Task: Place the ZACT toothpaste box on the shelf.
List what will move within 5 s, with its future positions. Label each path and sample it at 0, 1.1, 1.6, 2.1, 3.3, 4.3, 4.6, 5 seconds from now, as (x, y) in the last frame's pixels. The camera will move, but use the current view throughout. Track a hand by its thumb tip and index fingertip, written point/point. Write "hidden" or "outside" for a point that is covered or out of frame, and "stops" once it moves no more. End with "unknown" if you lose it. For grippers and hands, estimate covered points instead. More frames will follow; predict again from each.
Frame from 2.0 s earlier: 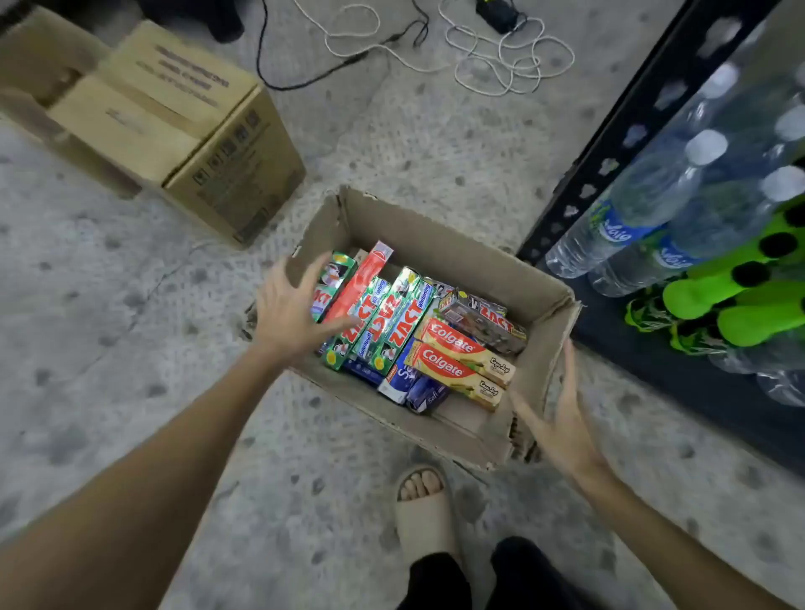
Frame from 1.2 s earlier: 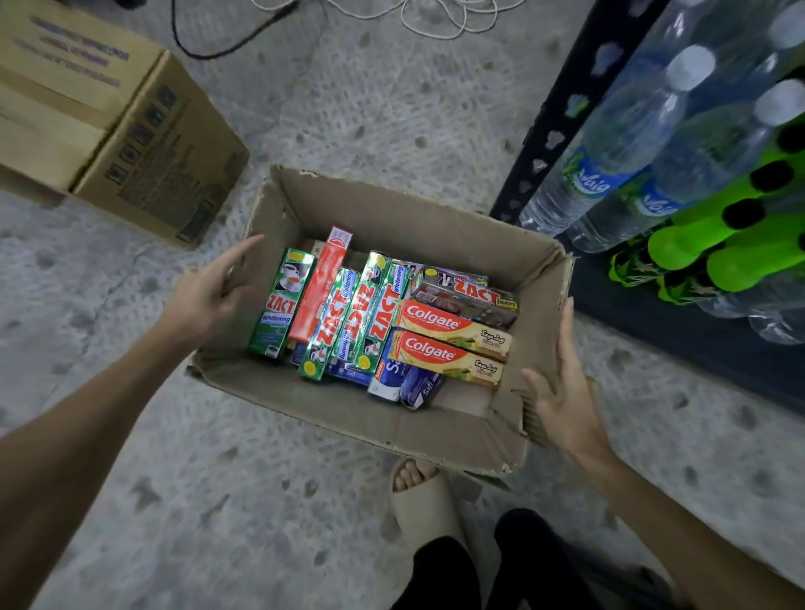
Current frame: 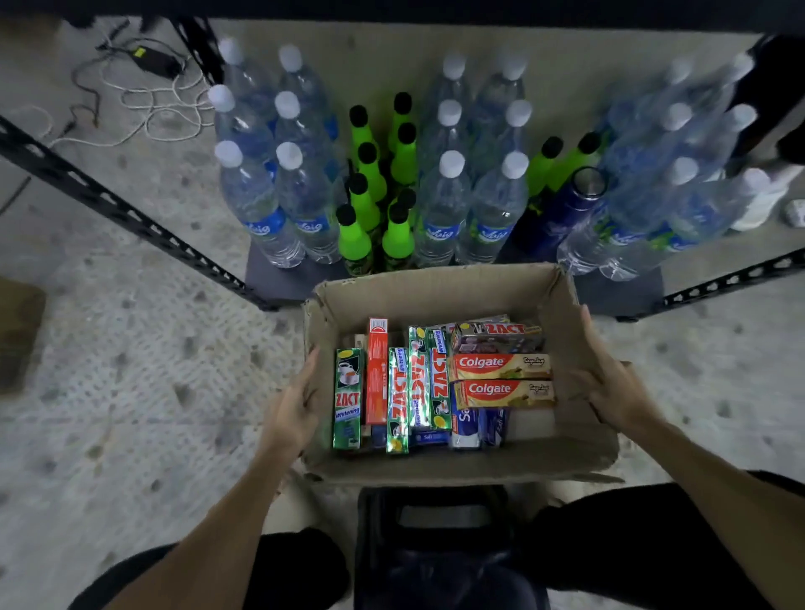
green ZACT toothpaste box: (419, 376) (419, 376) (419, 376) (419, 376) (409, 357) outside outside outside
black ZACT toothpaste box: (497, 336) (497, 336) (497, 336) (497, 336) (507, 326) outside outside outside
left hand: (309, 403)/(319, 345) (352, 391)/(325, 345) (356, 398)/(318, 344) (422, 354)/(410, 326) (393, 331)/(394, 303) outside outside outside
right hand: (579, 373)/(588, 306) (535, 385)/(561, 342) (523, 393)/(564, 345) (500, 363)/(504, 319) (518, 342)/(515, 314) outside outside outside

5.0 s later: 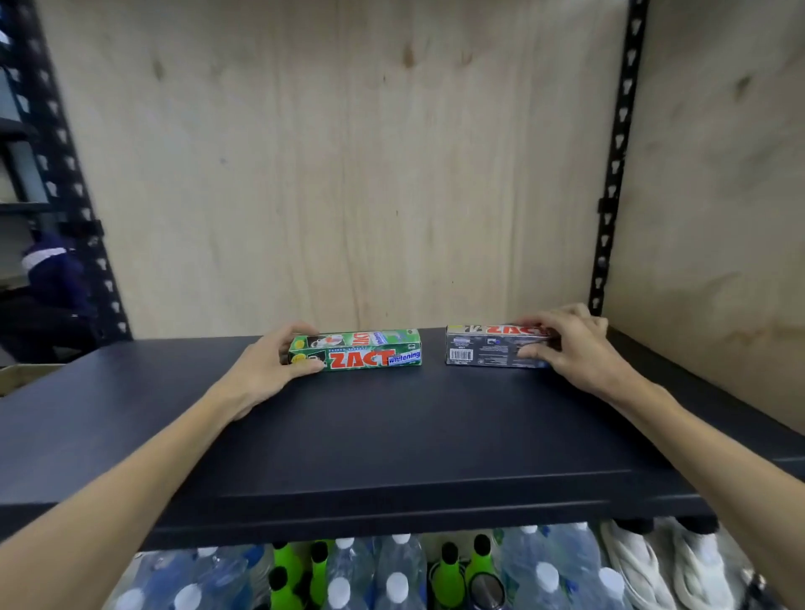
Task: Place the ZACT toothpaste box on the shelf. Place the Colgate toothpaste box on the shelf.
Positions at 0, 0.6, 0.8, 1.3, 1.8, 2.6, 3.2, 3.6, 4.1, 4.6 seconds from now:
green ZACT toothpaste box: (356, 351) (362, 344) (367, 336) (381, 325) stops
black ZACT toothpaste box: (501, 346) (501, 345) (496, 332) (485, 321) (498, 321) stops
left hand: (323, 363)/(320, 336) (331, 359)/(328, 333) (338, 351)/(331, 326) (355, 335)/(337, 319) (348, 343)/(321, 301) outside outside outside outside outside
right hand: (519, 346)/(515, 318) (515, 348)/(516, 323) (507, 335)/(510, 306) (496, 325)/(502, 286) (498, 331)/(524, 284) outside outside outside outside outside

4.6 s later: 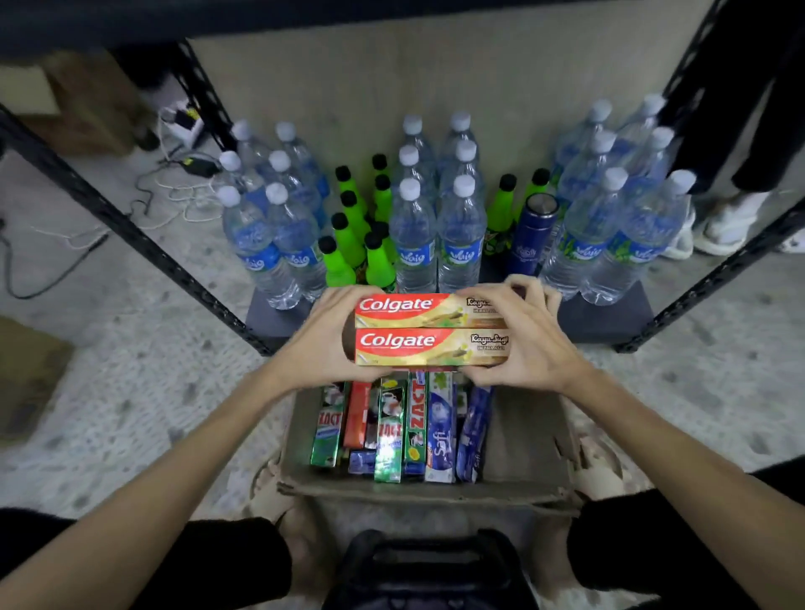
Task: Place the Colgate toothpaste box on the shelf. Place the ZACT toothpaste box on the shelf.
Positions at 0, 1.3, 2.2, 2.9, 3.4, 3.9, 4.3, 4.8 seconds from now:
pair of Colgate toothpaste boxes: (431, 330) outside outside outside stops
green ZACT toothpaste box: (416, 415) (416, 415) (416, 415) (416, 415) (416, 415) (416, 415) (416, 415) (435, 427)
left hand: (390, 372)/(384, 298) outside outside outside (403, 341)/(376, 297) (405, 405)/(382, 370) (410, 414)/(384, 373) (401, 392)/(398, 362)
right hand: (464, 376)/(463, 292) outside outside outside (466, 344)/(491, 286) (438, 411)/(447, 361) (418, 403)/(400, 359) (443, 421)/(432, 380)

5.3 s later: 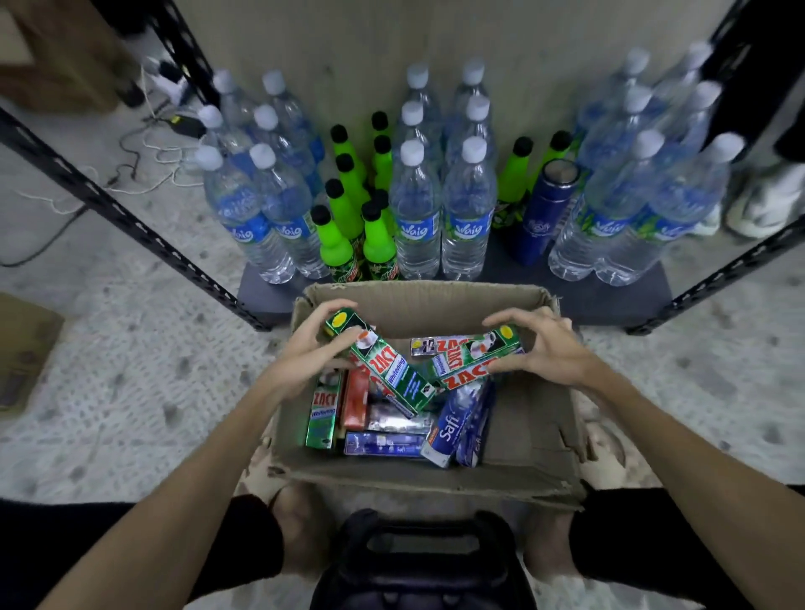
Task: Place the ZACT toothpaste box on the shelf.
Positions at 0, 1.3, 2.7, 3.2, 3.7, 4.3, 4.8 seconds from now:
green ZACT toothpaste box: (381, 362) outside outside outside outside outside outside
green ZACT toothpaste box: (478, 356) outside outside outside stops
left hand: (361, 329)/(361, 306) outside outside outside outside outside outside
right hand: (488, 369)/(485, 326) outside outside outside outside outside outside

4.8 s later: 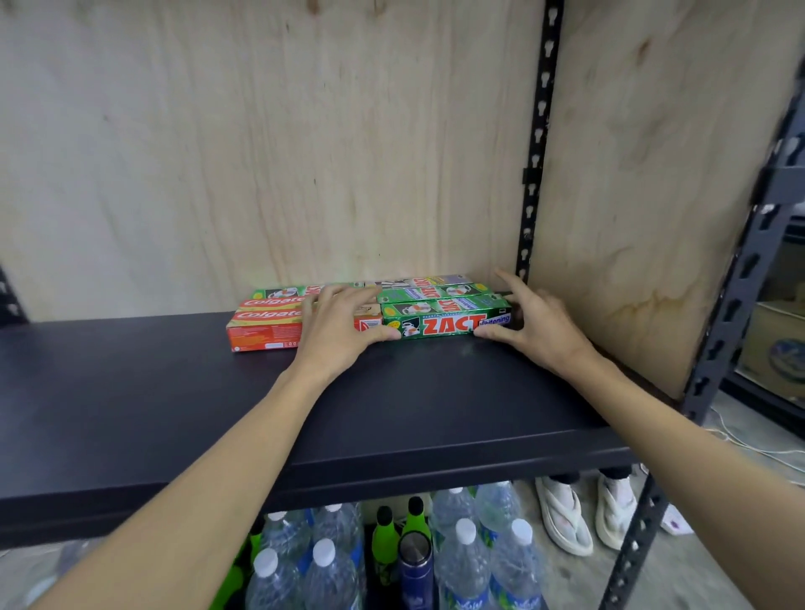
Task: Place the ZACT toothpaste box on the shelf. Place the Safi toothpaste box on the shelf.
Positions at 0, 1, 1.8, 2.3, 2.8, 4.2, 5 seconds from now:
blue Safi toothpaste box: hidden outside outside outside outside (307, 280) (305, 282)
blue Safi toothpaste box: hidden outside outside outside outside (418, 274) (427, 275)
left hand: (401, 328)/(379, 283) outside outside outside outside (292, 277)/(293, 264) (290, 326)/(271, 274)
right hand: (470, 326)/(498, 265) outside outside outside outside (433, 279)/(436, 258) (405, 320)/(422, 284)

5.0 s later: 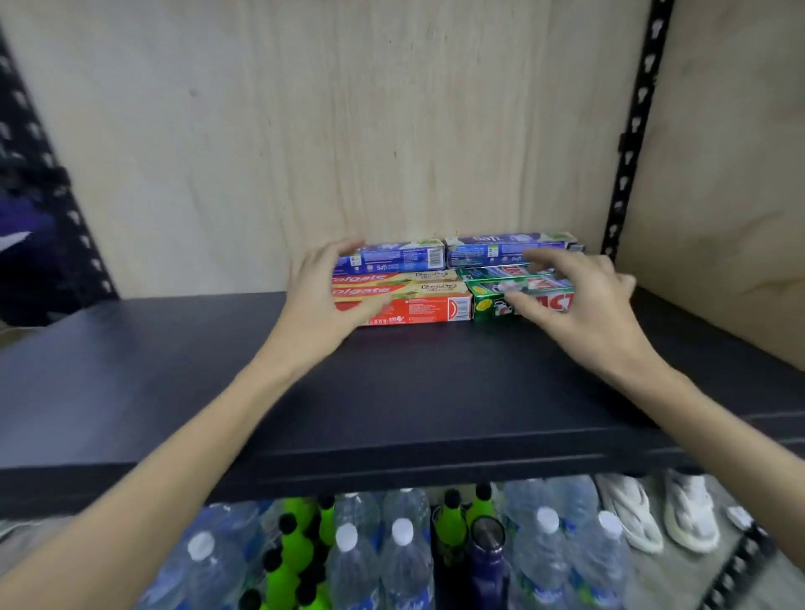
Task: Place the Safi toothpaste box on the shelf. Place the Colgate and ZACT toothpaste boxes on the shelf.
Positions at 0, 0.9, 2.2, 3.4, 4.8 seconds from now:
red Colgate toothpaste box: outside outside outside outside (381, 261)
black ZACT toothpaste box: outside outside outside outside (516, 254)
left hand: (389, 301)/(366, 247) outside outside outside (397, 267)/(408, 241)
right hand: (509, 295)/(524, 257) outside outside outside (537, 255)/(532, 235)

